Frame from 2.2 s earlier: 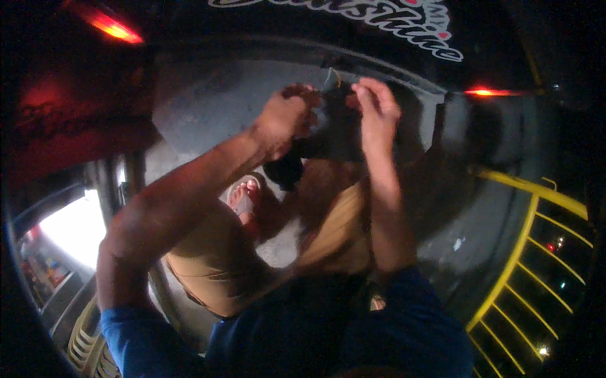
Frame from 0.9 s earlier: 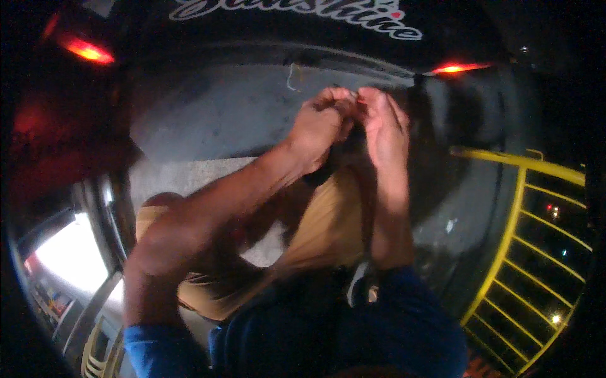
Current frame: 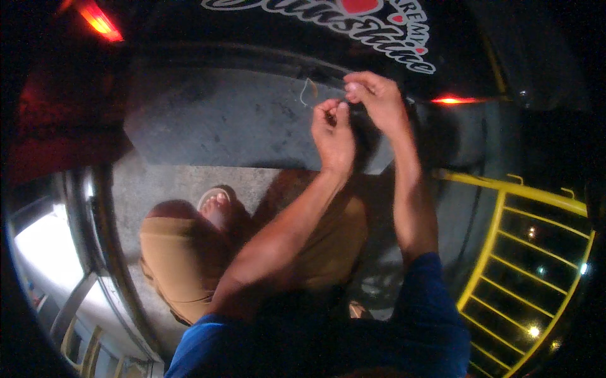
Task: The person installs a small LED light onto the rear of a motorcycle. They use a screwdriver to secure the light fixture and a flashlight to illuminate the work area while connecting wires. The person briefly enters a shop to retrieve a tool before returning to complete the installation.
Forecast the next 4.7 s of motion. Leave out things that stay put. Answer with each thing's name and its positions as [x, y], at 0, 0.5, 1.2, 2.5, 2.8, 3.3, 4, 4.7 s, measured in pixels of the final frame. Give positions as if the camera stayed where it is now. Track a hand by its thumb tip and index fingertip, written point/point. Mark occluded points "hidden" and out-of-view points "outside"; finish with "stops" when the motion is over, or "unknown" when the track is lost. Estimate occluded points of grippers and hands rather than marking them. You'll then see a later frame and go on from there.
left hand: [342, 103]/[336, 102] [337, 93]/[336, 96] [335, 89]/[335, 86] [333, 89]/[333, 88] [332, 88]/[338, 87] stops
right hand: [350, 87]/[346, 79] [344, 87]/[342, 85] [343, 89]/[340, 86] [339, 85]/[339, 92] [348, 89]/[344, 76] [342, 85]/[345, 87] [347, 93]/[346, 84] [348, 93]/[348, 82]

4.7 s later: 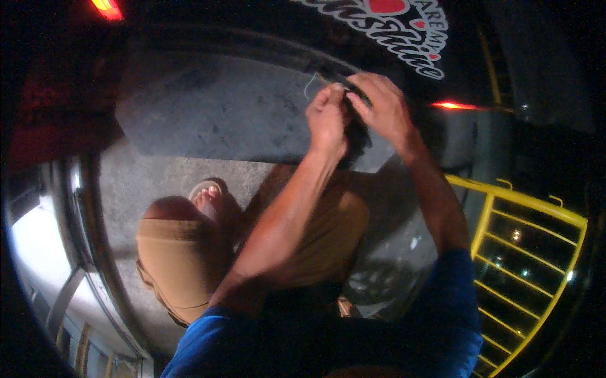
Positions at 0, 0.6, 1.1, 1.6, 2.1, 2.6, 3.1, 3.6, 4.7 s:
small black LED light with cable: [354, 146] [354, 145] [355, 144] [354, 144] [354, 145] [360, 152] [357, 158] [345, 155] [356, 154]
left hand: [337, 85]/[344, 87] [342, 84]/[346, 89] [341, 84]/[345, 90] [337, 83]/[343, 90] [338, 86]/[341, 88] [338, 98]/[340, 96] [335, 104]/[336, 99] [323, 112]/[323, 106] [334, 110]/[326, 94]
right hand: [355, 92]/[355, 80] [348, 85]/[345, 90] [350, 91]/[352, 83] [351, 89]/[352, 79] [347, 86]/[344, 93] [350, 93]/[352, 89] [345, 94]/[344, 90] [339, 96]/[336, 90] [341, 94]/[335, 90]

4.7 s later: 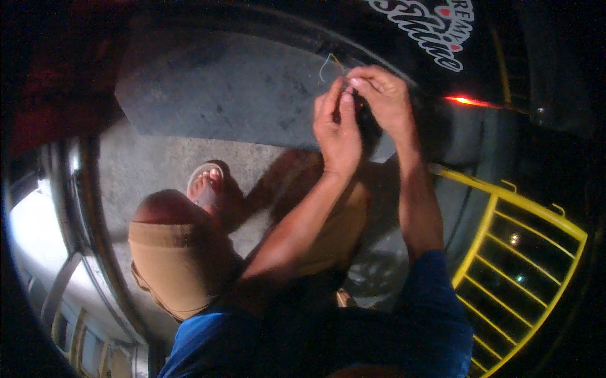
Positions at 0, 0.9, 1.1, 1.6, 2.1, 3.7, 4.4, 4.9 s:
small black LED light with cable: [367, 144] [370, 144] [372, 144] [375, 145] [373, 145] [350, 142] stops
left hand: [347, 96]/[339, 79] [349, 98]/[337, 78] [351, 100]/[340, 80] [353, 100]/[341, 82] [350, 98]/[344, 83] [322, 77]/[331, 79] stops

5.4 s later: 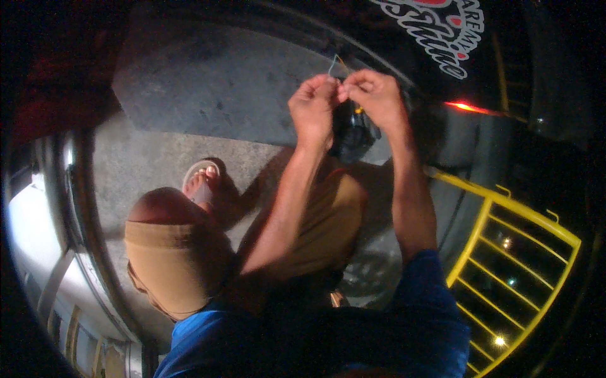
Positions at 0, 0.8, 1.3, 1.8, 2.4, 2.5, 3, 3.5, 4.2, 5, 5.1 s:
small black LED light with cable: [351, 144] [349, 141] [343, 144] [352, 161] [344, 167] [339, 167] [349, 159] [346, 161] [343, 159] [314, 165] [315, 165]
left hand: [328, 79]/[331, 78] [335, 77]/[325, 71] [334, 78]/[320, 72] [334, 76]/[323, 69] [328, 73]/[317, 67] [323, 72]/[312, 64] [322, 71]/[311, 62] [323, 72]/[314, 65] [322, 62]/[314, 58] [318, 72]/[311, 66] [322, 70]/[315, 66]
right hand: [347, 89]/[345, 87] [351, 85]/[352, 75] [345, 158]/[352, 124] [362, 165]/[338, 144] [351, 178]/[332, 155] [348, 180]/[327, 157] [357, 166]/[335, 145] [354, 169]/[335, 150] [342, 165]/[330, 144] [312, 180]/[317, 156] [314, 177]/[319, 154]

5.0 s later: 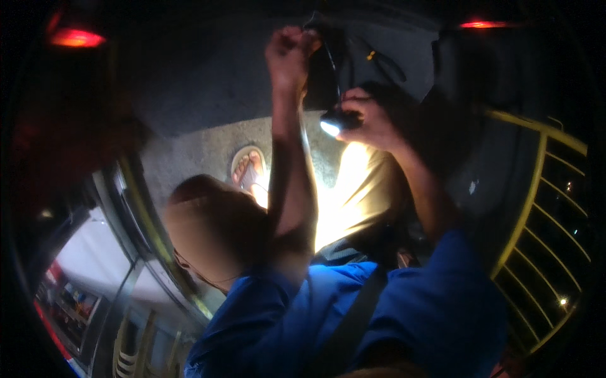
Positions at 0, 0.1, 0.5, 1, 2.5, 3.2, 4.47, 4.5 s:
left hand: [309, 34]/[301, 32] [312, 31]/[304, 30] [307, 32]/[297, 32] [305, 33]/[297, 33] [297, 35]/[289, 35] [286, 37]/[286, 32] [311, 32]/[304, 30] [312, 33]/[305, 30]
right hand: [341, 137]/[341, 112] [343, 134]/[343, 110] [344, 133]/[341, 112] [344, 132]/[341, 114] [336, 130]/[337, 114] [339, 124]/[331, 104] [348, 126]/[344, 112] [348, 126]/[345, 112]

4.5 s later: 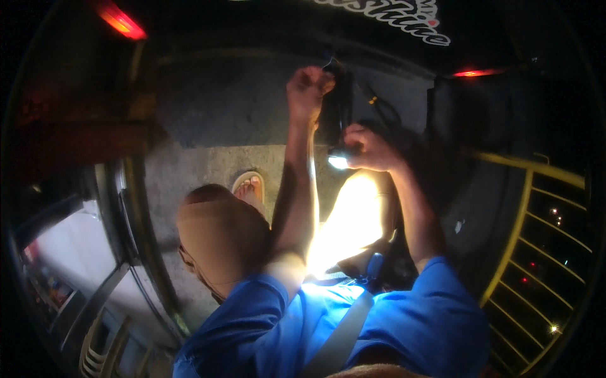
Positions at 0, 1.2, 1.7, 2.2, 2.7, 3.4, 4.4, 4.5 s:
small black LED light with cable: [342, 158] [368, 147] [385, 144] [388, 139] [360, 151] [370, 142] [373, 134] [373, 134]
left hand: [328, 74]/[322, 70] [320, 75]/[320, 72] [367, 103]/[359, 98] [372, 113]/[372, 111] [367, 112]/[367, 116] [340, 85]/[334, 75] stops
right hand: [349, 162]/[346, 149] [373, 159]/[366, 140] [382, 156]/[377, 136] [376, 148]/[377, 132] [354, 69]/[348, 75] [354, 77]/[351, 82] stops

